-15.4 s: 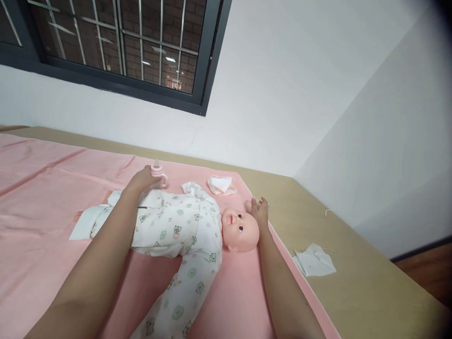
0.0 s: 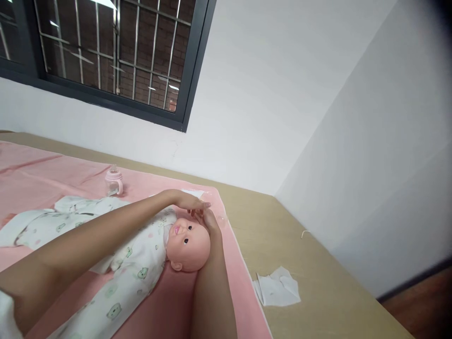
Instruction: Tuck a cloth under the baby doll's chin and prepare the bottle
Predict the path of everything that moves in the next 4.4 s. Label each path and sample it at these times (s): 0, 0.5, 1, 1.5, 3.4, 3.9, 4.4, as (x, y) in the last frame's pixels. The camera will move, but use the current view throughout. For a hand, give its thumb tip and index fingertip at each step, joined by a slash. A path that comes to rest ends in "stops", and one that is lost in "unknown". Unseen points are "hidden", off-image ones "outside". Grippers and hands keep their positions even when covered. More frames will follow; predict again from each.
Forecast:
white cloth wipe: (194, 194) (192, 192) (130, 208) (97, 211) (157, 224) stops
left hand: (213, 211)/(202, 221) (172, 187)/(182, 195) (153, 197)/(172, 182) (125, 212)/(131, 206) (165, 222)/(164, 221) (166, 216)/(167, 220) (165, 210)/(175, 219)
right hand: (196, 205)/(194, 202) (200, 199)/(197, 195) (161, 170)/(160, 195) (153, 177)/(152, 205) (200, 204)/(198, 206) stops

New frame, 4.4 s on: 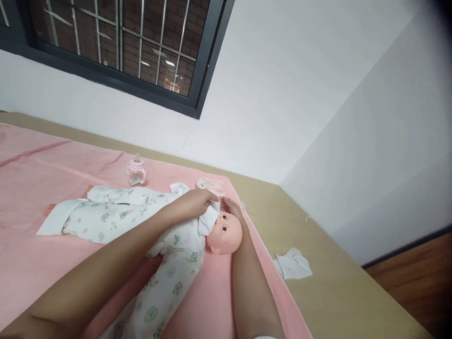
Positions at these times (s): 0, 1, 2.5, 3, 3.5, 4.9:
left hand: (206, 203)/(215, 211) (203, 205)/(211, 213) (204, 217)/(212, 211) (204, 212)/(212, 206) (203, 209)/(208, 214) (213, 217)/(212, 218)

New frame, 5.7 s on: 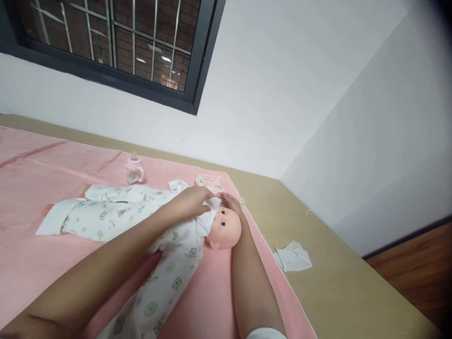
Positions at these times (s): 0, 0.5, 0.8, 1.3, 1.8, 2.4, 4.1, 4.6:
pink baby bottle with handles: (134, 169) (134, 169) (134, 169) (134, 169) (134, 169) (133, 168) (134, 166) (172, 168)
clear plastic bottle cap: hidden hidden hidden hidden hidden (233, 201) (236, 202) (234, 167)
white cloth wipe: (208, 217) (205, 196) (201, 187) (195, 184) (207, 182) (218, 178) (209, 181) (209, 181)
left hand: (207, 208)/(209, 208) (205, 190)/(208, 193) (204, 181)/(209, 183) (194, 178)/(201, 179) (170, 154)/(176, 146) (133, 170)/(121, 151) (140, 166)/(134, 155) (171, 172)/(177, 154)
right hand: (222, 193)/(221, 194) (226, 184)/(223, 183) (214, 182)/(209, 174) (206, 180)/(205, 168) (222, 176)/(219, 178) (224, 171)/(220, 169) (233, 199)/(242, 194) (232, 171)/(237, 158)

